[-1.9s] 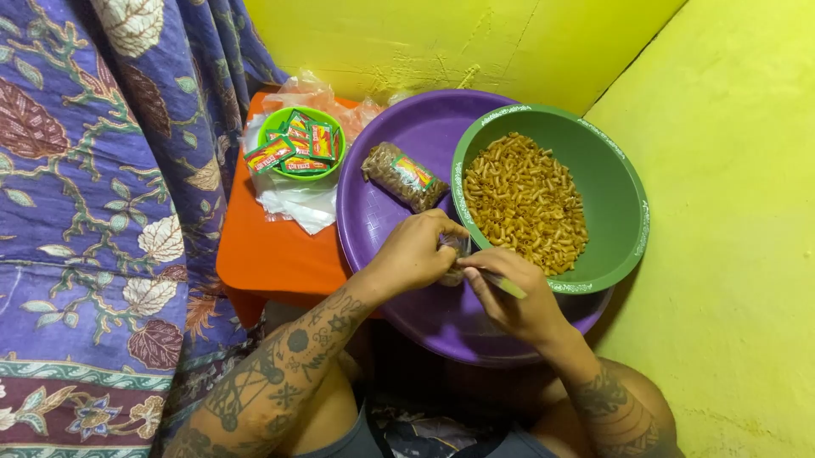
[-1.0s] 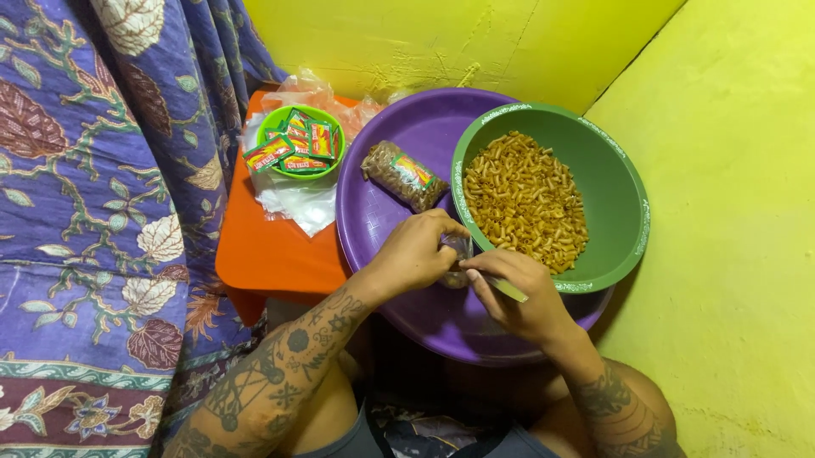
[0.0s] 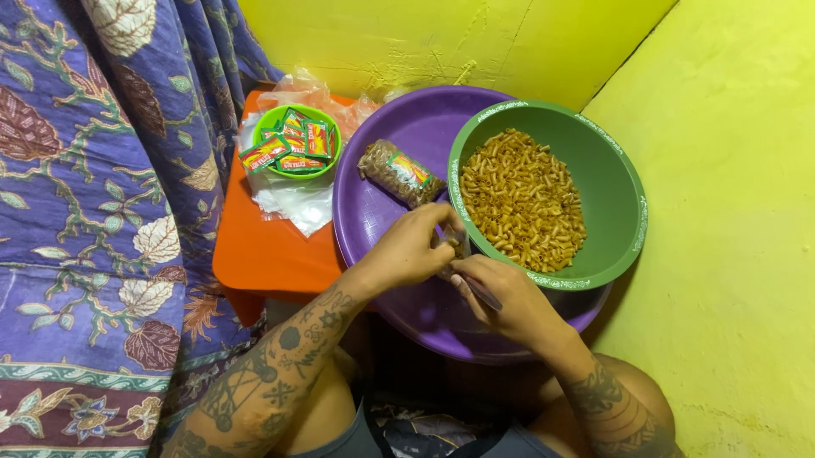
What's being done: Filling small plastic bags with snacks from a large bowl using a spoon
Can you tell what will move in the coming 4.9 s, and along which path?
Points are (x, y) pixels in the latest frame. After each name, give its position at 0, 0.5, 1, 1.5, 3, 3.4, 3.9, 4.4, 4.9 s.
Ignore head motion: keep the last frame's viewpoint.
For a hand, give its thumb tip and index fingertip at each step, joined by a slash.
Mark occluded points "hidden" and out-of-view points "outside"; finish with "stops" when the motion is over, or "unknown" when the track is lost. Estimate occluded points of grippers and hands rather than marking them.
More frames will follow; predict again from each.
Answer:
small clear open plastic snack bag: (452, 252) (448, 254) (444, 261) (450, 268) (451, 257) (451, 257) (436, 255) (414, 236) (428, 247)
metal spoon: (472, 282) (476, 288) (463, 303) (505, 265) (532, 231) (482, 263) (476, 260) (446, 239) (475, 260)
left hand: (445, 249)/(457, 232) (428, 291)/(429, 233) (428, 296)/(443, 233) (437, 305)/(450, 265) (460, 273)/(434, 262) (459, 278)/(448, 255) (434, 249)/(435, 244) (415, 233)/(415, 230) (429, 244)/(428, 242)
right hand: (457, 278)/(448, 271) (457, 277)/(444, 271) (445, 298)/(434, 289) (498, 259)/(486, 251) (533, 223)/(525, 215) (474, 256)/(470, 250) (486, 294)/(482, 270) (478, 333)/(472, 336) (520, 266)/(525, 211)

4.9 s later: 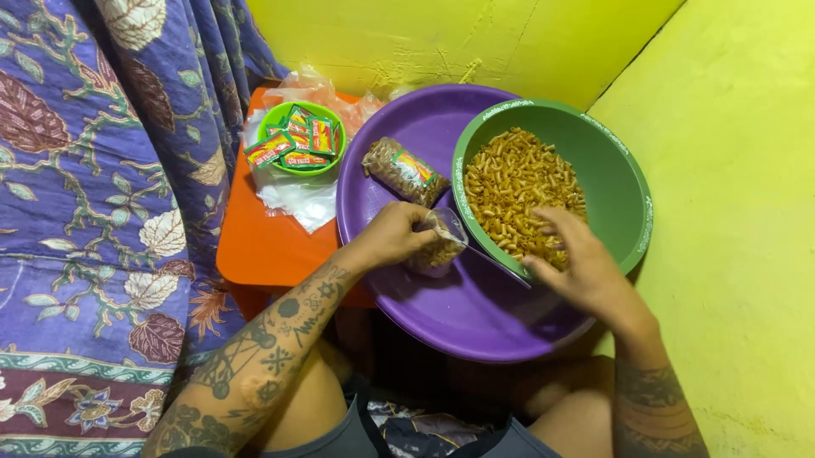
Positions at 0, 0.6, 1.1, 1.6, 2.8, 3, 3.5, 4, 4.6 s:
small clear open plastic snack bag: (437, 243) (453, 251) (455, 254) (456, 256) (457, 255) (452, 255) (448, 255) (452, 253) (451, 249)
metal spoon: (484, 256) (503, 246) (494, 263) (486, 265) (502, 264) (486, 268) (481, 268) (483, 270) (492, 271)
left hand: (438, 240)/(436, 237) (452, 250)/(448, 246) (455, 263)/(457, 249) (447, 288)/(456, 231) (444, 275)/(447, 257) (445, 275)/(445, 256) (450, 276)/(447, 253) (446, 287)/(440, 251) (445, 283)/(449, 242)
right hand: (529, 262)/(535, 207) (509, 253)/(502, 241) (495, 260)/(483, 259) (482, 265)/(472, 260) (494, 256)/(482, 251) (485, 263)/(470, 262) (483, 264)/(469, 263) (481, 265)/(466, 261) (489, 263)/(472, 260)

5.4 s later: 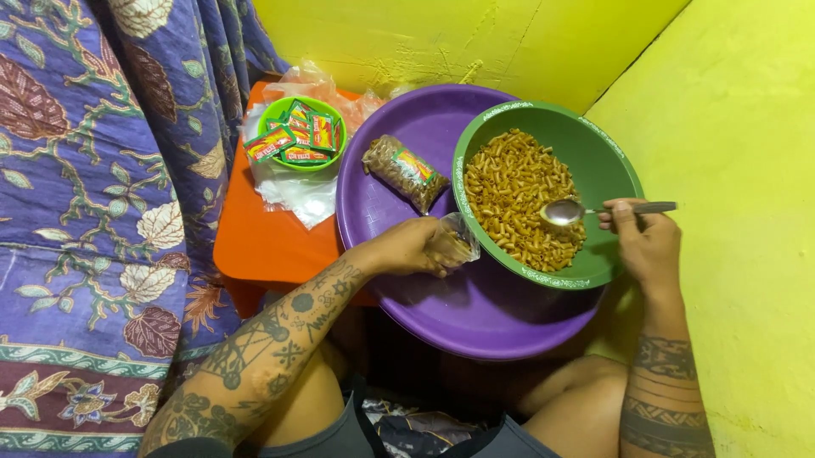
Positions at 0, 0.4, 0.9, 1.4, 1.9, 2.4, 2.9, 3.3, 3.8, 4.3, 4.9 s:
small clear open plastic snack bag: (455, 242) (457, 242) (453, 238) (457, 249) (453, 250) (454, 249) (452, 246) (451, 248) (453, 259) stops
metal spoon: (605, 210) (580, 220) (594, 214) (533, 222) (500, 259) (500, 262) (499, 262) (487, 268) (481, 280) (494, 270) (479, 271)
left hand: (436, 271)/(451, 240) (453, 279)/(454, 240) (457, 275)/(446, 243) (455, 287)/(449, 253) (459, 296)/(463, 258) (456, 290)/(466, 248) (450, 279)/(463, 238) (449, 281)/(459, 239) (447, 289)/(453, 252) (458, 289)/(464, 253) (454, 295)/(457, 252)
right hand: (620, 207)/(609, 207) (576, 215)/(572, 227) (602, 204)/(588, 206) (538, 211)/(526, 219) (492, 255)/(482, 251) (489, 255)/(479, 251) (486, 255)/(475, 251) (481, 265)/(468, 257) (476, 278)/(460, 266) (486, 260)/(472, 257) (468, 267)/(457, 260)

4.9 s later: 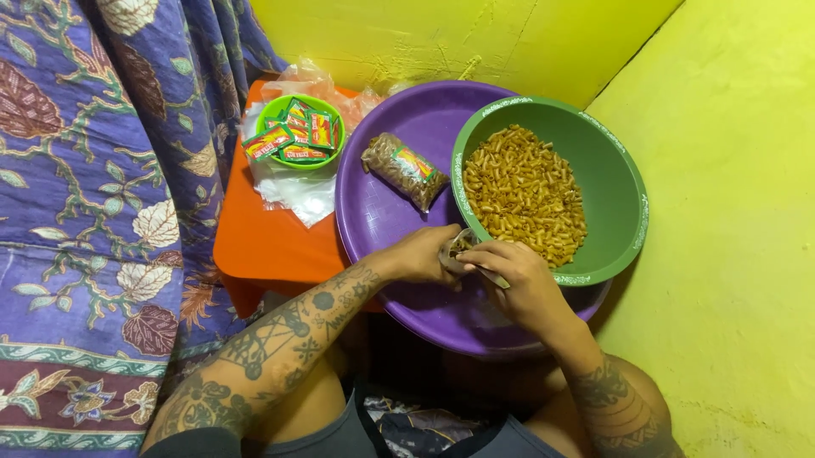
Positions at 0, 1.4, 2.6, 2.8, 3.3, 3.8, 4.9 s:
small clear open plastic snack bag: (457, 254) (464, 256) (404, 153) (406, 155) (410, 159) (450, 228) (466, 244)
metal spoon: (483, 268) (514, 259) (615, 195) (597, 205) (610, 199) (602, 204) (506, 257)
left hand: (458, 292)/(460, 250) (460, 290)/(479, 255) (436, 186)/(434, 174) (436, 190)/(421, 155) (442, 190)/(421, 166) (460, 258)/(453, 230) (468, 271)/(462, 246)
right hand: (472, 264)/(461, 257) (491, 252)/(483, 247) (619, 191)/(613, 189) (601, 203)/(594, 204) (621, 195)/(605, 197) (613, 195)/(596, 199) (495, 251)/(486, 249)

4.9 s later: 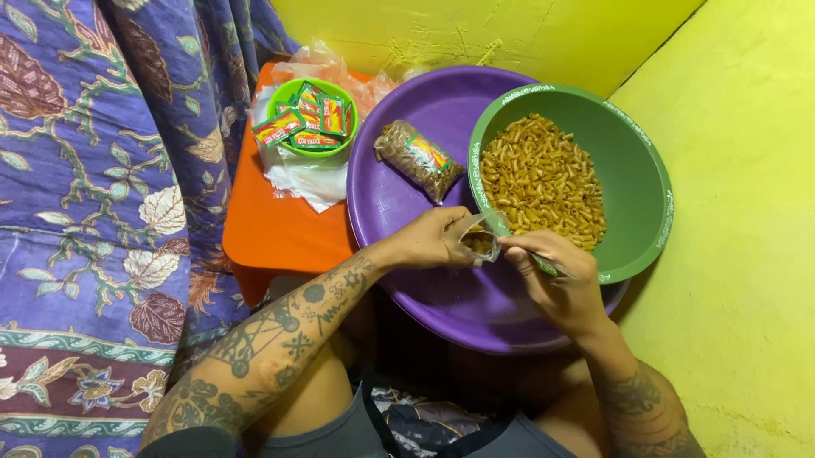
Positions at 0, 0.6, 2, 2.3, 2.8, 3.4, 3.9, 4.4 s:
metal spoon: (520, 252) (538, 250) (563, 231) (543, 240) (541, 246) (553, 247) (537, 250) (542, 250)
left hand: (478, 264)/(472, 238) (473, 264)/(476, 235) (483, 303)/(500, 245) (478, 283)/(487, 233) (485, 276)/(488, 228) (484, 273)/(480, 232) stops
right hand: (508, 246)/(498, 243) (523, 247)/(511, 241) (535, 224)/(525, 222) (524, 235)/(516, 225) (520, 238)/(506, 231) (533, 236)/(514, 230) (515, 242)/(501, 234) (524, 241)/(506, 233)

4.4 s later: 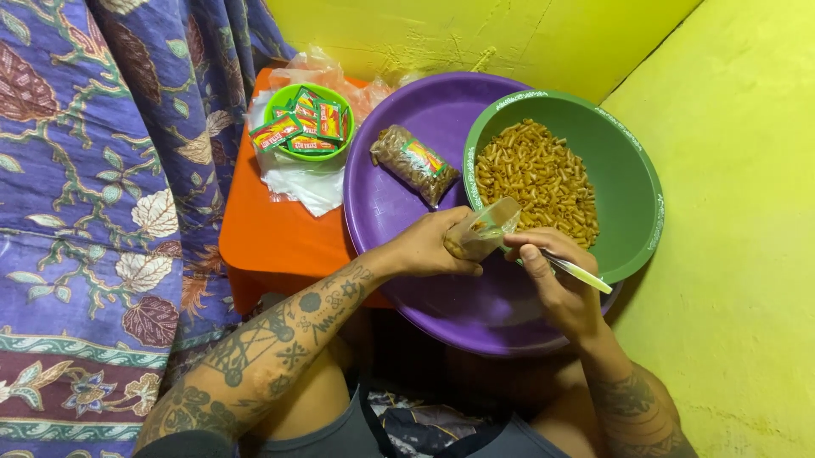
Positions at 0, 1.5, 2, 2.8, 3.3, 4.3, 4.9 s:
small clear open plastic snack bag: (480, 230) (482, 234) (483, 233) (488, 236) (480, 240) (479, 241) (461, 208)
metal spoon: (540, 253) (536, 255) (540, 262) (564, 259) (534, 264) (532, 268) (598, 221)
left hand: (481, 274)/(478, 235) (485, 272)/(479, 237) (485, 271)/(478, 238) (492, 276)/(487, 242) (482, 276)/(480, 242) (480, 279)/(478, 245) (468, 246)/(464, 215)
right hand: (522, 245)/(504, 237) (513, 248)/(496, 242) (517, 251)/(501, 245) (542, 247)/(522, 242) (509, 255)/(492, 249) (507, 257)/(490, 245) (593, 211)/(568, 202)

